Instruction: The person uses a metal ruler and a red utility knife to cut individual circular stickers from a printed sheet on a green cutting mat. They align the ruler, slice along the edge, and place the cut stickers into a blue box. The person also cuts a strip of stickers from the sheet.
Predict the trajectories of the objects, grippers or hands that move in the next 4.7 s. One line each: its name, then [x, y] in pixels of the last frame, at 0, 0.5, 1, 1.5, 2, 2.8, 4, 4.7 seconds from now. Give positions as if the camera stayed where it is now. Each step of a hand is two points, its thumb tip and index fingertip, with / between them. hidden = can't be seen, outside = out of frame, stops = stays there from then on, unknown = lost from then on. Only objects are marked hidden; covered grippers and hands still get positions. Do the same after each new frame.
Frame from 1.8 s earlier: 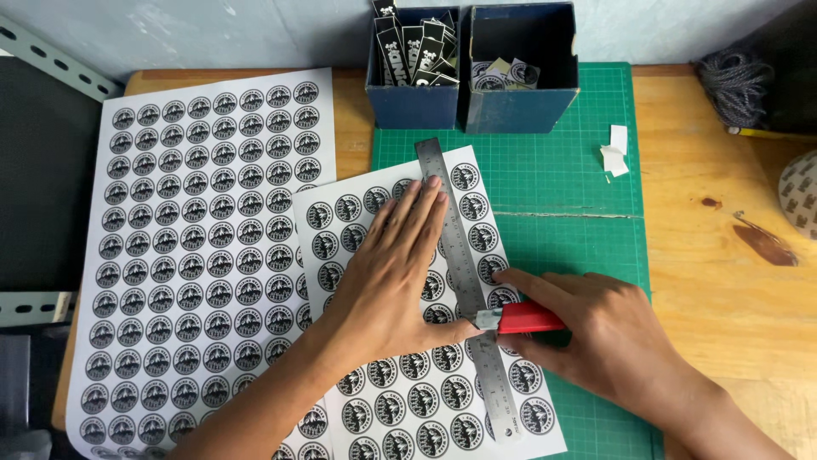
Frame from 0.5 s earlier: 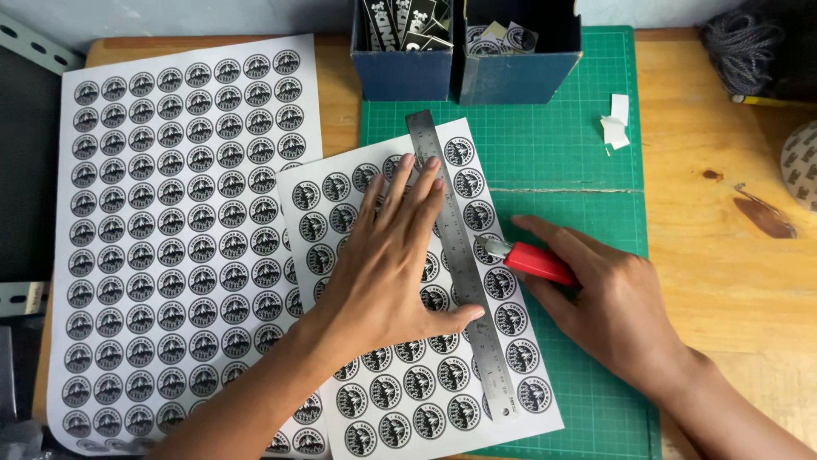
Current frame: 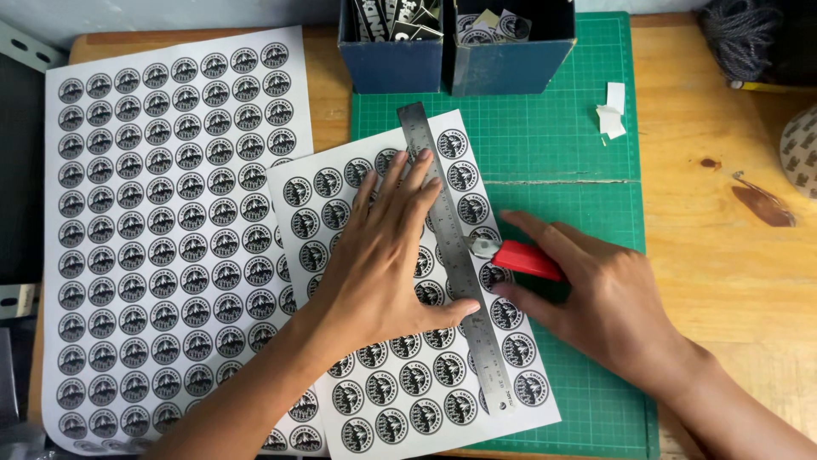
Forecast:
red utility knife: [536, 262] [530, 262] [550, 249] [562, 236] [551, 243] [527, 255] stops
right hand: [498, 288]/[507, 214] [492, 313]/[504, 213] [521, 264]/[518, 208] [531, 252]/[530, 196] [511, 273]/[515, 206] [485, 297]/[502, 212] stops

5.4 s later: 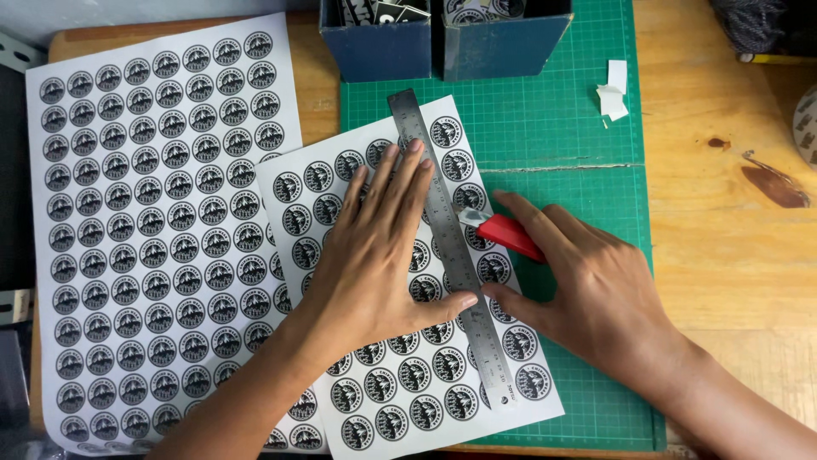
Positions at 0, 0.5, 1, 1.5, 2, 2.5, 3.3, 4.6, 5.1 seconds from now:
red utility knife: [521, 241] [556, 212] [567, 175] [511, 204] [508, 211] [509, 211] [478, 156] [446, 167] [462, 225]
right hand: [483, 289]/[500, 191] [529, 247]/[531, 168] [557, 201]/[552, 150] [489, 280]/[505, 167] [488, 288]/[505, 168] [487, 288]/[504, 166] [472, 175]/[463, 108] [451, 196]/[438, 128] [470, 261]/[459, 190]

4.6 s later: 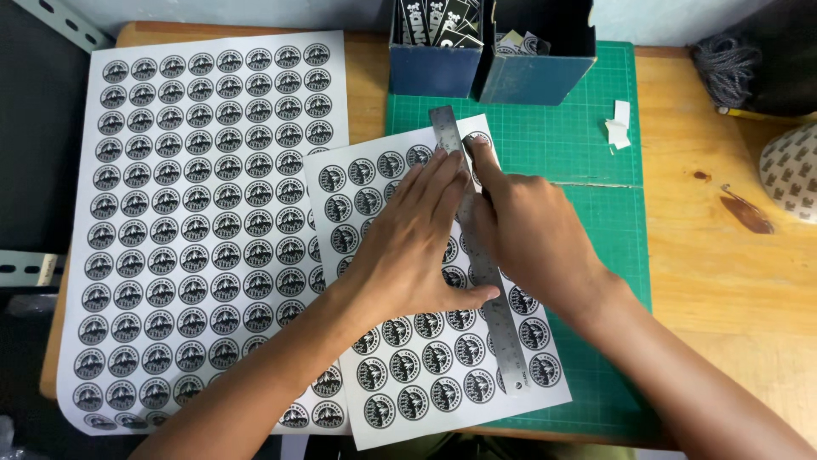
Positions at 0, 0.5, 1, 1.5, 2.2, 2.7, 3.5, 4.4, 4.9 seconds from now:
metal ruler: [477, 248] [477, 248] [473, 244] [475, 244] [478, 240] [479, 245] [475, 235] [486, 267] [486, 269]
red utility knife: [480, 174] [491, 225] [513, 319] [516, 323] [524, 322] [523, 323] [526, 349] [545, 361] [546, 359]
left hand: [496, 293]/[466, 174] [492, 292]/[465, 174] [498, 301]/[460, 170] [500, 299]/[462, 171] [506, 306]/[469, 170] [508, 299]/[473, 183] [499, 293]/[473, 176] [513, 338]/[479, 205] [509, 339]/[481, 207]
right hand: [483, 199]/[476, 140] [496, 258]/[490, 195] [520, 366]/[518, 296] [522, 367]/[517, 292] [532, 356]/[521, 285] [531, 354]/[522, 284] [529, 382]/[527, 311] [551, 387]/[525, 326] [558, 379]/[526, 345]

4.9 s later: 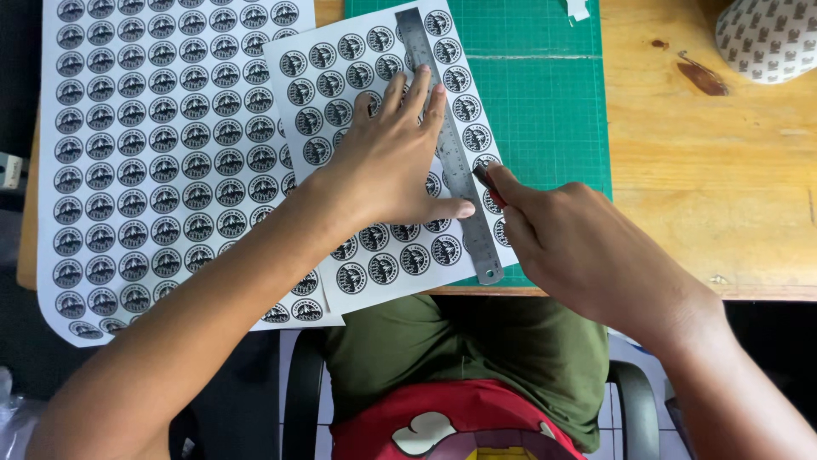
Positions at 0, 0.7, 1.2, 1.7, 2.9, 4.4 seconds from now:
metal ruler: [449, 146] [450, 144] [449, 144] [452, 147] [434, 150] [430, 151]
red utility knife: [499, 201] [500, 201] [498, 202] [492, 230] [565, 63] [577, 24]
smaller sheet of round stickers: [392, 153] [392, 153] [392, 153] [392, 153] [387, 159] [371, 165]
strip of round stickers: hidden hidden hidden hidden [471, 136] [466, 155]
left hand: [474, 213]/[442, 83] [486, 227]/[441, 85] [488, 226]/[443, 85] [489, 229]/[441, 84] [463, 128]/[419, 73] [428, 78]/[411, 22]
right hand: [508, 212]/[483, 196] [509, 211]/[487, 195] [505, 215]/[484, 177] [500, 262]/[494, 192] [579, 99]/[570, 50] [457, 72]/outside

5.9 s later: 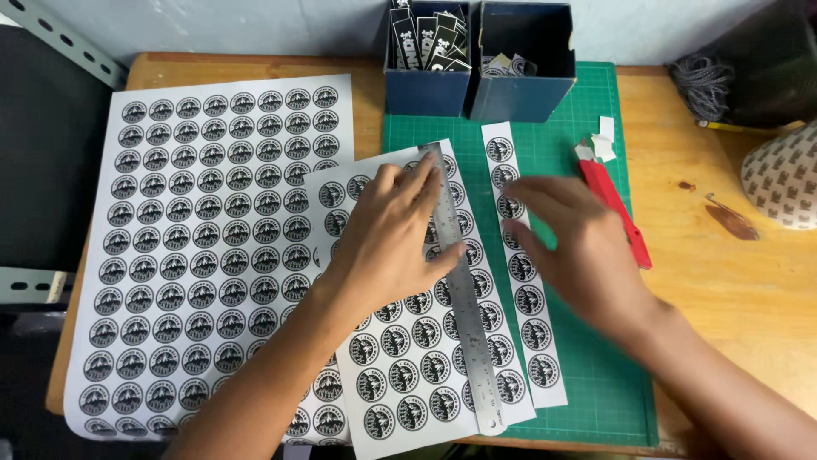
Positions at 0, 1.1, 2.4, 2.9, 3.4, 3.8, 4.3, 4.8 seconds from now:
metal ruler: [461, 285] [469, 275] [471, 274] stops
smaller sheet of round stickers: [414, 294] [440, 285] stops
left hand: [458, 248]/[438, 180] [479, 286]/[437, 161] [482, 289]/[437, 165] [482, 290]/[438, 165] [484, 290]/[440, 164] [487, 303]/[442, 169] stops
right hand: [510, 223]/[504, 187] [499, 291]/[478, 234] [485, 319]/[473, 251] [484, 320]/[474, 252] [493, 322]/[483, 249] [505, 374]/[493, 254] stops

